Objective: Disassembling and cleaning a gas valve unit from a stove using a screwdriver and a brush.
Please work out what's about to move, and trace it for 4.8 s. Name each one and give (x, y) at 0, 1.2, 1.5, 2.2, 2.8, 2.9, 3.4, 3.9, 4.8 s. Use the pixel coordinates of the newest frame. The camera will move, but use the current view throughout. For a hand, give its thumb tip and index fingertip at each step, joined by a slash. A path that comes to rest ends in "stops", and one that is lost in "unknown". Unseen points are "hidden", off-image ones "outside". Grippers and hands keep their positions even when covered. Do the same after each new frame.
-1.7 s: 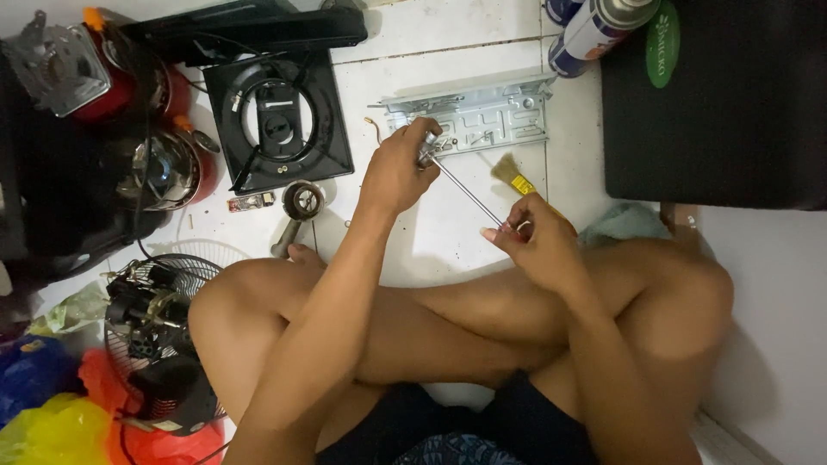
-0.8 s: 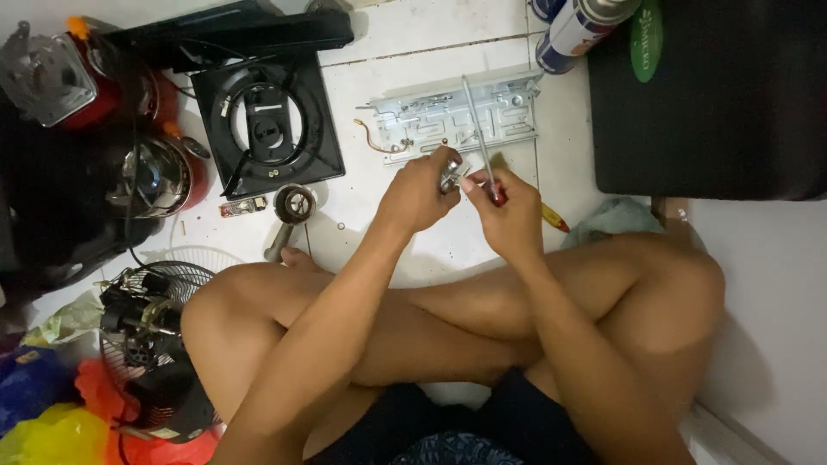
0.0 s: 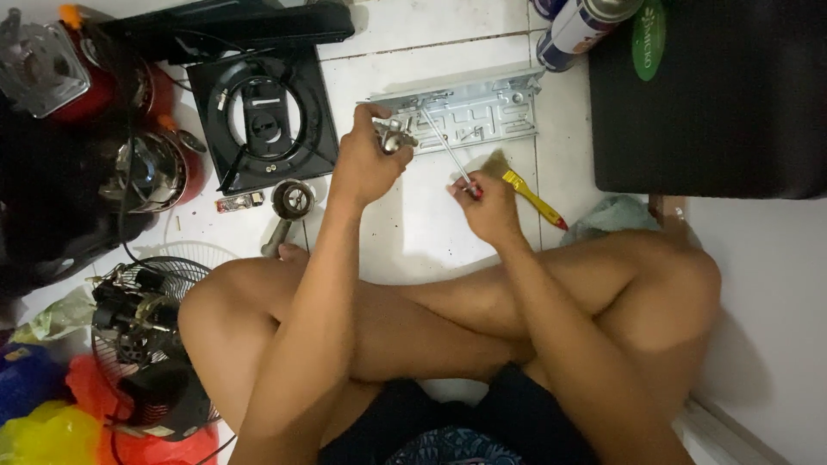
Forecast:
metal gas valve unit: (394, 136) (403, 132) (403, 134) (402, 135) (410, 146) (408, 151) (408, 157) stops
red-handled screwdriver: (451, 152) (462, 207) (460, 204) (461, 202) (464, 207) (462, 208) (468, 205) stops
left hand: (407, 151)/(391, 119) (424, 152)/(418, 114) (423, 153)/(417, 113) (418, 154)/(417, 115) (408, 165)/(414, 132) (406, 168)/(412, 137) (406, 176)/(406, 146) stops
right hand: (453, 191)/(458, 191) (481, 235)/(467, 224) (478, 230)/(464, 221) (485, 221)/(466, 226) (482, 218)/(464, 236) (477, 225)/(462, 235) (490, 211)/(489, 239) (493, 207)/(497, 226) (494, 216)/(501, 218)

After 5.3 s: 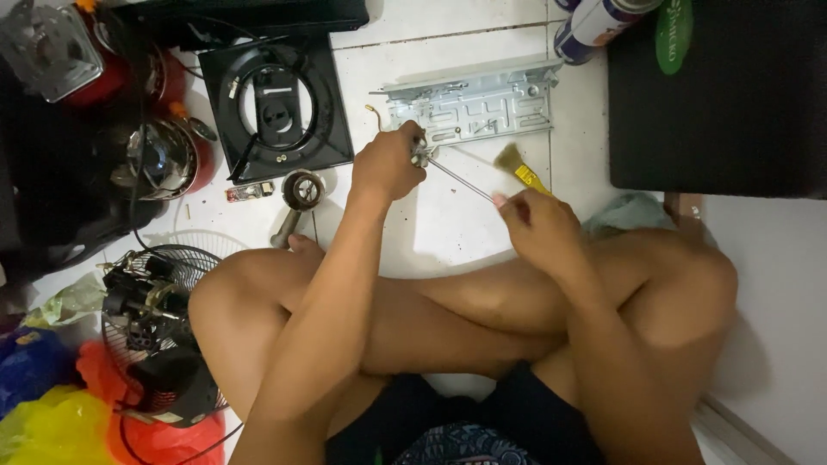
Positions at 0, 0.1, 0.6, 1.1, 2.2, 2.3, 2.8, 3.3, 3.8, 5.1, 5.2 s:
metal gas valve unit: (420, 152) (420, 153) (421, 165) (423, 168) (451, 168) (452, 168) (455, 170) (453, 170) (407, 139) (416, 130) (415, 120)
red-handled screwdriver: (481, 192) (482, 194) (479, 201) (480, 203) (500, 143) (496, 142) (494, 139) (489, 138) (465, 152) (489, 138) (490, 140)
left hand: (418, 169)/(415, 139) (417, 170)/(413, 139) (416, 186)/(412, 157) (418, 187)/(410, 159) (452, 193)/(450, 160) (455, 190)/(453, 158) (459, 190)/(456, 162) (461, 192)/(452, 165) (420, 162)/(403, 140) (436, 128)/(426, 109) (437, 135)/(427, 108)
right hand: (507, 211)/(510, 214) (509, 207)/(507, 220) (509, 211)/(510, 221) (494, 217)/(507, 216) (478, 184)/(479, 181) (476, 182)/(476, 179) (475, 182)/(474, 182) (473, 179)/(473, 178) (469, 191)/(468, 192) (480, 184)/(475, 177) (481, 187)/(478, 180)

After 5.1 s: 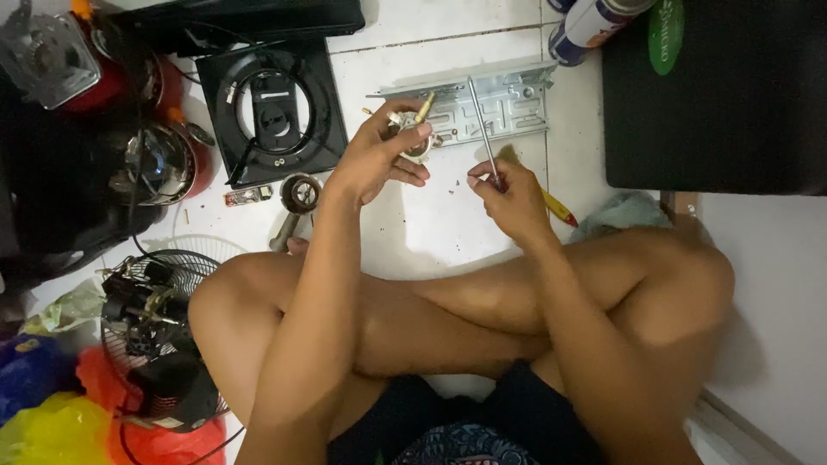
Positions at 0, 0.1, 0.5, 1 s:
red-handled screwdriver: (486, 139) (487, 141) (478, 150) (480, 171)
left hand: (432, 131)/(423, 112) (433, 138)/(423, 111) (437, 147)/(424, 111) (436, 141)/(406, 108)
right hand: (478, 185)/(473, 179) (479, 188)/(475, 181) (479, 196)/(475, 187) (481, 215)/(473, 204)

